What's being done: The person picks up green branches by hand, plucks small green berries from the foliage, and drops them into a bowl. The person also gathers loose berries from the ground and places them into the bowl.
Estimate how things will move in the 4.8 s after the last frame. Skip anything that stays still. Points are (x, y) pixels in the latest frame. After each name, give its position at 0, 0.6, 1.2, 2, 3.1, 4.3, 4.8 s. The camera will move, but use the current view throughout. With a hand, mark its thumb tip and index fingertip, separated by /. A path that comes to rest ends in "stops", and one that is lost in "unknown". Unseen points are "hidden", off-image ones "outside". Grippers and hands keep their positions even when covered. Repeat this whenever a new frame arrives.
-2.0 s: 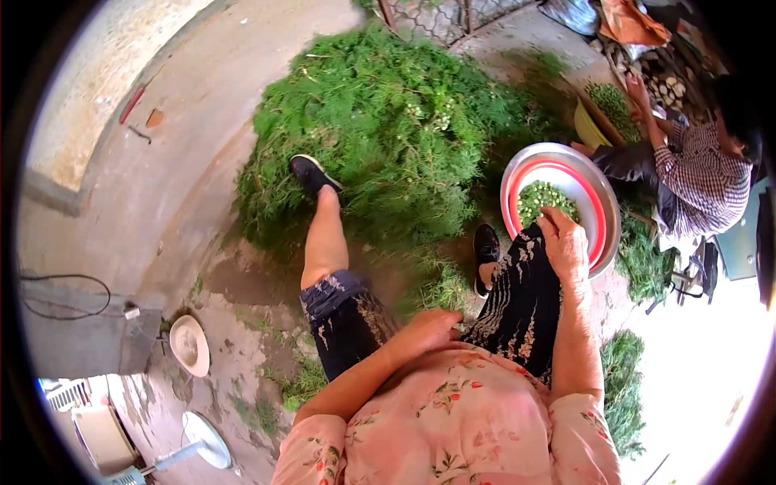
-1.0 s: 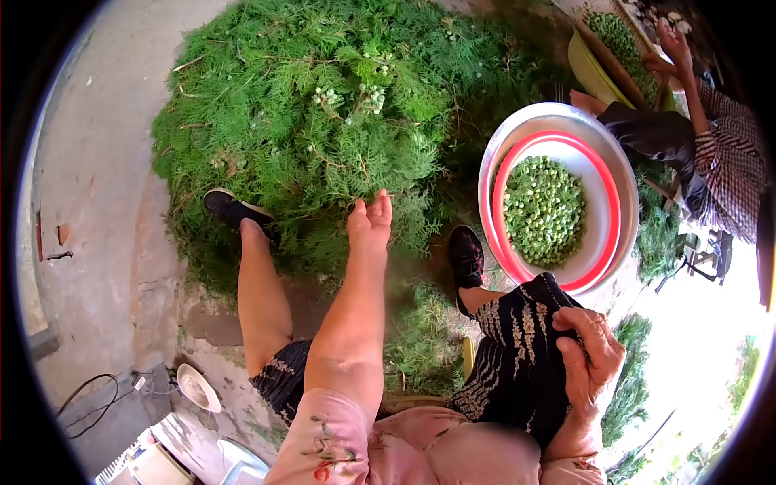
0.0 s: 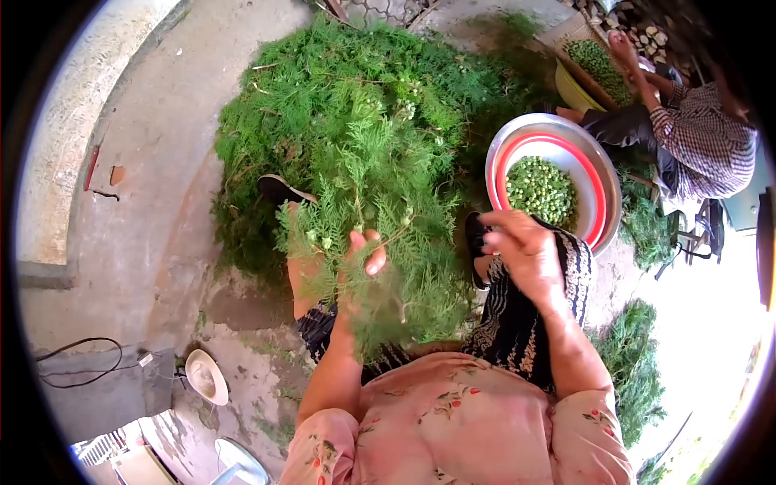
green cypress branch: (373, 236) (365, 288) (399, 289) (397, 282) (391, 285) (394, 277) (398, 266)
left hand: (349, 234)/(375, 233) (349, 304)/(378, 315) (377, 329)/(403, 347) (375, 315)/(409, 325) (405, 307)/(400, 324) (372, 301)/(397, 313) (383, 304)/(398, 318)
right hand: (496, 237)/(487, 220) (429, 275)/(426, 269) (418, 269)/(413, 261) (407, 273)/(404, 265) (404, 317)/(388, 295) (590, 196)/(580, 188) (435, 266)/(423, 257)

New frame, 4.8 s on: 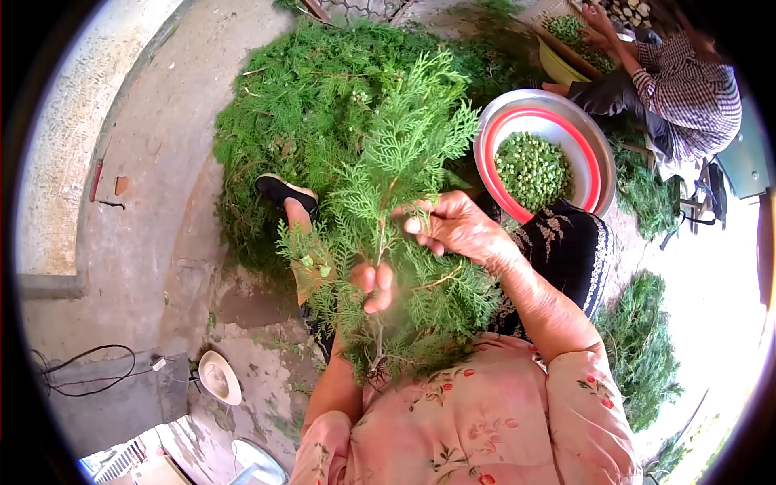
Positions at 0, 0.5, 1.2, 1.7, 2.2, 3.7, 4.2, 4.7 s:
green cypress branch: (382, 236) (383, 234) (365, 234) (365, 231) (371, 231) (390, 221) (377, 238) (370, 238)
left hand: (371, 275)/(386, 287) (375, 259)/(396, 270) (338, 264)/(356, 270) (348, 242)/(373, 243) (366, 250)/(387, 253) (383, 278)/(396, 275) (365, 292)/(395, 263) (365, 267)/(391, 264)
right hand: (408, 224)/(398, 219) (393, 234)/(403, 243) (543, 157)/(564, 156) (469, 218)/(464, 229) (410, 253)/(423, 253) (403, 212)/(402, 186) (477, 147)/(471, 142) (360, 255)/(359, 237)

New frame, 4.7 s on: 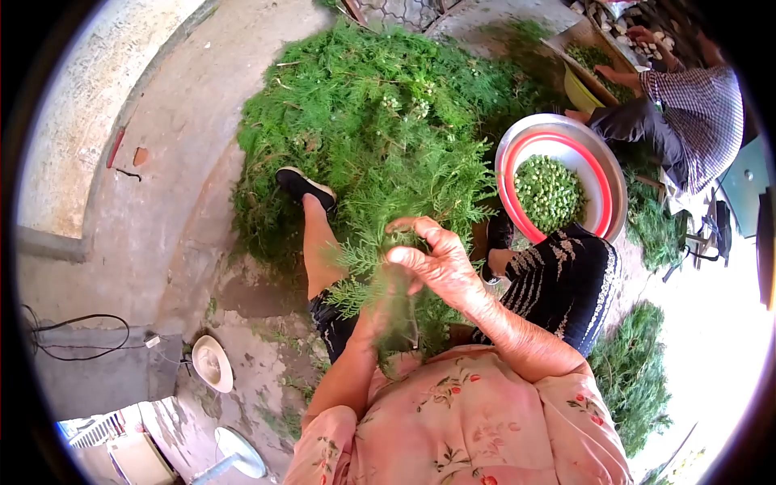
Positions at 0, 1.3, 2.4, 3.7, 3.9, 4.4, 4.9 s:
green cypress branch: (400, 236) (394, 220) (373, 232) (348, 219) (342, 215) (348, 223) (346, 230)
left hand: (394, 263)/(415, 265) (397, 243)/(400, 246) (338, 226)/(350, 235) (305, 232)/(319, 229) (296, 231)/(314, 233) (301, 240)/(319, 246) (300, 241)/(318, 240)
right hand: (392, 251)/(391, 234) (402, 284)/(410, 271) (461, 278)/(461, 259) (494, 221)/(488, 211) (413, 297)/(406, 295) (398, 261)/(392, 239) (493, 207)/(490, 203)

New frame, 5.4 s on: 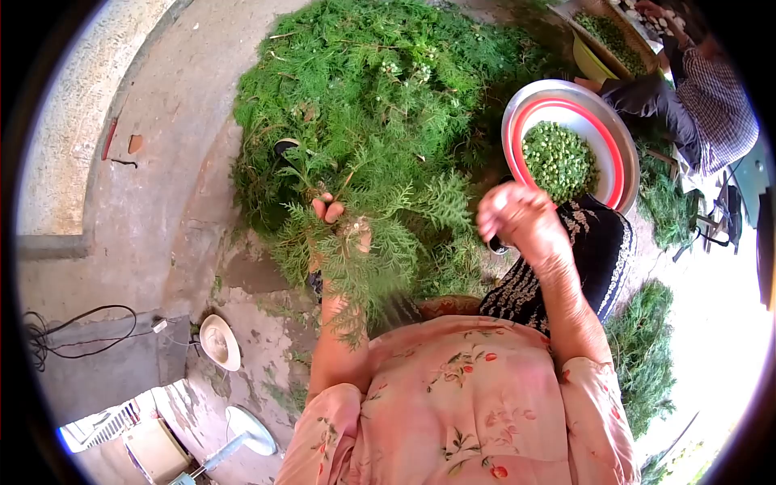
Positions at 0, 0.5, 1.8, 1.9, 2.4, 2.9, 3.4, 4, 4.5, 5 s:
green cypress branch: (352, 212) (356, 209) (355, 209) (356, 210) (349, 199) (347, 183) (408, 186) (421, 184) (427, 177) (417, 164)
left hand: (315, 200)/(327, 199) (318, 203)/(332, 208) (332, 198)/(341, 173) (326, 191)/(333, 174) (312, 199)/(325, 176) (307, 190)/(317, 176) (423, 221)/(422, 215) (429, 226)/(423, 231) (432, 211)/(429, 208) (414, 212)/(410, 200)
right hand: (496, 195)/(491, 206) (392, 238)/(388, 234) (398, 256)/(395, 266) (400, 270)/(399, 285) (408, 252)/(403, 251) (390, 320)/(385, 318) (426, 235)/(427, 230) (456, 269)/(449, 259) (463, 306)/(454, 268) (570, 175)/(565, 177)

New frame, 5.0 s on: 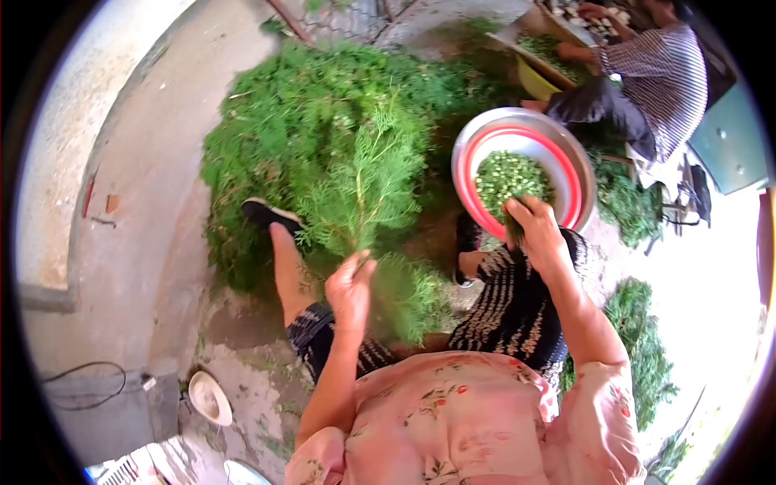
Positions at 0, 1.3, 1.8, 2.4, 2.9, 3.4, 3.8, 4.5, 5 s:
green cypress branch: (367, 218) (362, 229) (350, 232) (346, 238) (348, 243) (360, 241) (365, 237) (354, 236) (374, 230)
left hand: (369, 263)/(365, 252) (357, 275)/(360, 265) (333, 273)/(327, 238) (353, 252)/(356, 251) (342, 256)/(347, 257) (365, 261)/(370, 264) (354, 250)/(365, 256) (341, 250)/(351, 256) (365, 255)/(372, 261)
right hand: (510, 206)/(508, 208) (428, 278)/(424, 249) (402, 290)/(390, 265) (384, 297)/(375, 269) (424, 253)/(433, 235) (387, 263)/(376, 265) (373, 283)/(380, 298) (411, 270)/(409, 254) (385, 263)/(389, 251)

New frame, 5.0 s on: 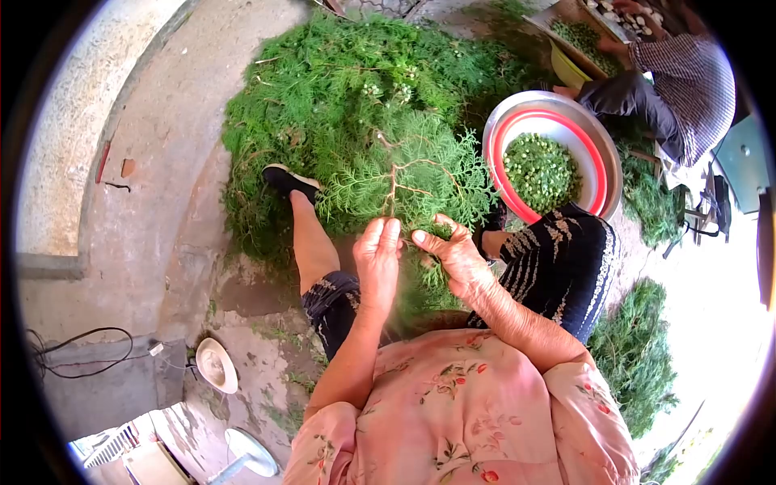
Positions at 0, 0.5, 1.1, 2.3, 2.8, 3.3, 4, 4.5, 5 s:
green cypress branch: (406, 196) (403, 198) (341, 207) (367, 219) (379, 211) (395, 192) (422, 230) (512, 261) (634, 347)
left hand: (394, 222)/(401, 228) (389, 217)/(398, 227) (319, 210)/(329, 211) (320, 214)/(333, 216) (334, 217)/(346, 216) (352, 218)/(368, 227) (414, 259)/(409, 238) (408, 229)/(406, 216) (353, 232)/(350, 225)
right hand: (415, 231)/(419, 220) (426, 226)/(426, 217) (523, 193)/(503, 212) (501, 189)/(497, 202) (397, 251)/(408, 243) (481, 222)/(479, 211) (483, 241)/(482, 236) (577, 250)/(573, 239) (679, 329)/(672, 330)

